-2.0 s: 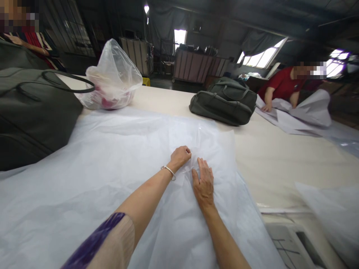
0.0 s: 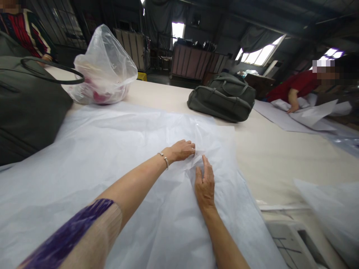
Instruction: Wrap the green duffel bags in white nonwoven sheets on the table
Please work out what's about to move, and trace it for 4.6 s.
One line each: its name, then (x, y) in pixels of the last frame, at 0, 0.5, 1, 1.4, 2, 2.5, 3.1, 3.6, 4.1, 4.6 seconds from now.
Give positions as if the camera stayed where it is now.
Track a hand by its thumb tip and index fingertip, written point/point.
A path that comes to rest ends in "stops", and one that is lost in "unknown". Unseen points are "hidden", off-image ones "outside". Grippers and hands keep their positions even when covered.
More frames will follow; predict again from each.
white nonwoven sheet: (126, 178) (127, 178) (126, 178) (124, 180) (120, 182) (95, 222) outside outside outside outside
left hand: (189, 153)/(192, 158) (190, 157)/(188, 153) (187, 156)/(187, 154) (182, 147)/(182, 147) (185, 148)/(185, 147) (136, 245)/(141, 248) outside outside unknown
right hand: (199, 168)/(203, 156) (199, 168)/(202, 156) (198, 169)/(201, 156) (192, 168)/(194, 156) (187, 158)/(188, 149) (190, 158)/(190, 152) (185, 266)/(184, 232) (185, 266)/(183, 233) (185, 264)/(183, 232) outside/(225, 242)

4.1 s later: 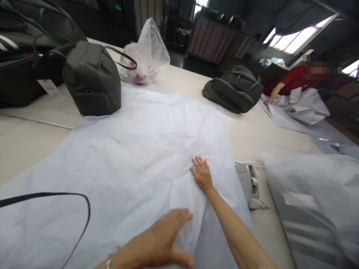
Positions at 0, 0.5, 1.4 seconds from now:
white nonwoven sheet: (140, 172) (141, 179) (134, 210)
left hand: (186, 248)/(192, 216) (155, 238)/(170, 225) (100, 174)/(120, 168)
right hand: (193, 168)/(193, 159) (212, 167)/(213, 160) (191, 215)/(185, 207)

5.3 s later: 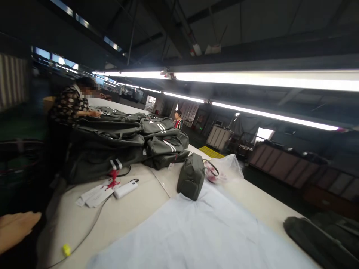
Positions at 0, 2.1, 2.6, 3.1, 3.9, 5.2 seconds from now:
green duffel bag with white stripes and tag: (191, 176) hidden outside outside outside outside

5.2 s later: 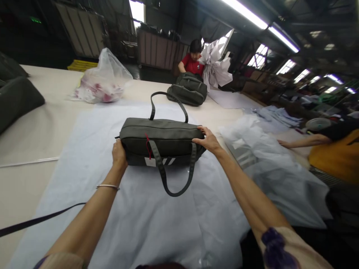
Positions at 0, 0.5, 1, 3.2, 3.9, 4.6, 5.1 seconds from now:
green duffel bag with white stripes and tag: (162, 143) (162, 145) (162, 151) (158, 181) stops
left hand: (118, 139)/(124, 140) (110, 150)/(105, 146) (119, 150)/(120, 146) unknown

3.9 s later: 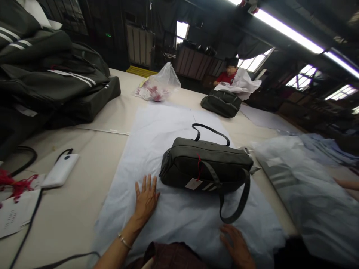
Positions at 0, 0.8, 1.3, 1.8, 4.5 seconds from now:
green duffel bag with white stripes and tag: (205, 166) (205, 166) (205, 166) (208, 169) (212, 154)
right hand: (222, 236)/(222, 230) (246, 196)/(245, 185) (237, 186)/(233, 178) (247, 170)/(237, 164) (216, 147)/(219, 147)

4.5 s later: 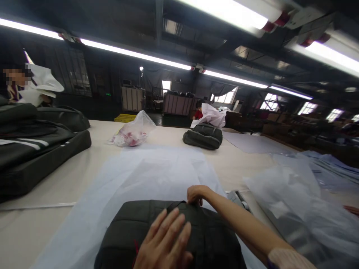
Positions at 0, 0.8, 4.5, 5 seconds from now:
green duffel bag with white stripes and tag: (171, 238) (167, 245) stops
white nonwoven sheet: (163, 185) (163, 185) (156, 220) (154, 222)
left hand: (181, 252)/(188, 230) (150, 161)/(154, 159) outside/(79, 260) (54, 255)/(41, 241)
right hand: (191, 207)/(193, 209) (186, 168)/(184, 165) (218, 264)/(215, 260) (220, 262)/(217, 257)

